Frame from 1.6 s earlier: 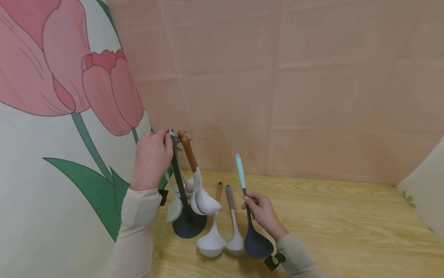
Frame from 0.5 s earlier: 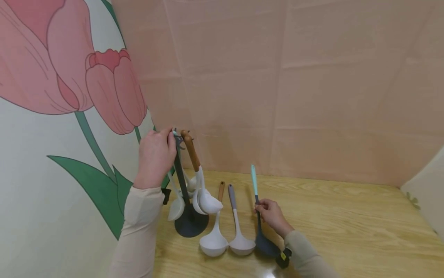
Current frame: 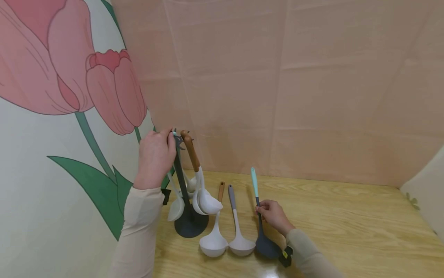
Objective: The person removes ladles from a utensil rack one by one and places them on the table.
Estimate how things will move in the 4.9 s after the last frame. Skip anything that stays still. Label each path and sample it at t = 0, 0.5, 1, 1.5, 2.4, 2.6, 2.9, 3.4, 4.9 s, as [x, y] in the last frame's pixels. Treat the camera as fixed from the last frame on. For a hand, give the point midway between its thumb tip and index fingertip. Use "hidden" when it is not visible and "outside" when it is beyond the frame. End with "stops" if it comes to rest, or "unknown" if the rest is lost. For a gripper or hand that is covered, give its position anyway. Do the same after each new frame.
right hand: [265, 209] [265, 213] [263, 217] [263, 217] [263, 217] [261, 216] [242, 209] [205, 194] [207, 193]

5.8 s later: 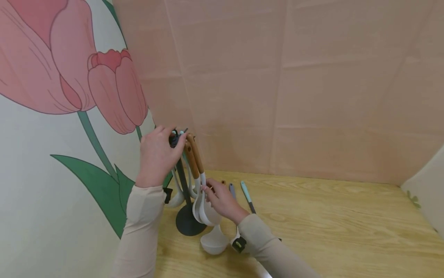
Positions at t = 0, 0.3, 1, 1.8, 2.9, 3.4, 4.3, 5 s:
white ladle with wooden handle: [203, 180] [204, 180] [205, 179] [209, 178] [214, 179] [218, 180] [231, 184] [241, 185]
right hand: [209, 188] [210, 188] [211, 187] [215, 186] [219, 187] [222, 187] [236, 190] [245, 192]

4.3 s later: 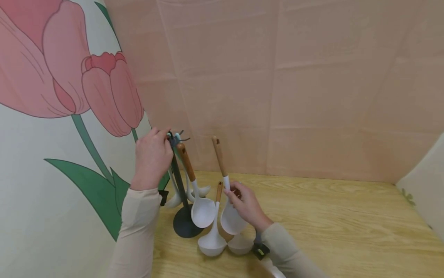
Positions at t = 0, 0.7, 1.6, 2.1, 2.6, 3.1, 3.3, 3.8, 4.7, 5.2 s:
white ladle with wooden handle: [227, 185] [238, 185] [252, 186] [263, 189] [271, 193] [272, 202] [271, 204] [269, 208] [268, 212] [272, 213]
right hand: [232, 191] [242, 192] [262, 191] [272, 192] [279, 195] [280, 205] [279, 206] [279, 212] [279, 214] [266, 198]

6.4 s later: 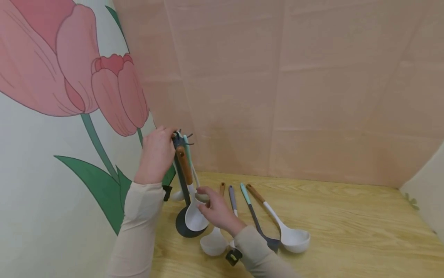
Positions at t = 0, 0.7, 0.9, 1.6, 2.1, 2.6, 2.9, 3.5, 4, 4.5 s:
white ladle with wooden handle: [191, 190] [192, 195] [192, 195] [189, 197] [190, 197] [196, 196] [199, 196] [200, 197] [213, 193] [229, 190]
right hand: [204, 197] [196, 205] [197, 206] [197, 210] [197, 210] [202, 210] [204, 207] [210, 208] [220, 205] [235, 202]

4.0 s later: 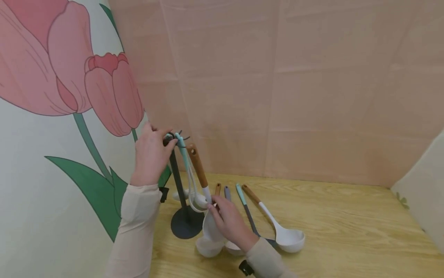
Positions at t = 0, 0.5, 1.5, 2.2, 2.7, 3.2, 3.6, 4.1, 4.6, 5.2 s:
white ladle with wooden handle: [207, 194] [224, 192] [250, 190] [273, 188] [286, 186] [293, 192] [296, 192] [301, 195] [297, 201] [292, 209]
right hand: [215, 206] [231, 203] [257, 201] [280, 199] [294, 196] [301, 198] [304, 198] [309, 202] [305, 209] [301, 216]

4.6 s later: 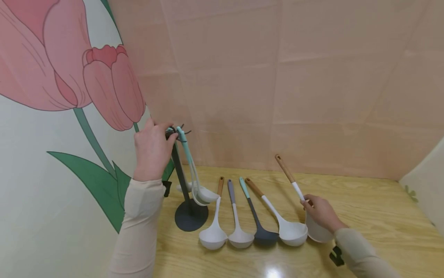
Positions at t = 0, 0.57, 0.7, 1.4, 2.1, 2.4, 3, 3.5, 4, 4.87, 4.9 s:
white ladle with wooden handle: [301, 195] [296, 202] [296, 203] [298, 200] [294, 202] [295, 204] stops
pale ladle with mint handle: [193, 169] [193, 169] [193, 169] [193, 169] [193, 169] [193, 169] [193, 169] [193, 169] [193, 169] [188, 177] [188, 177]
right hand: [309, 202] [305, 209] [305, 211] [308, 206] [305, 207] [305, 208] [305, 205] [280, 193] [245, 192] [197, 188] [197, 188]

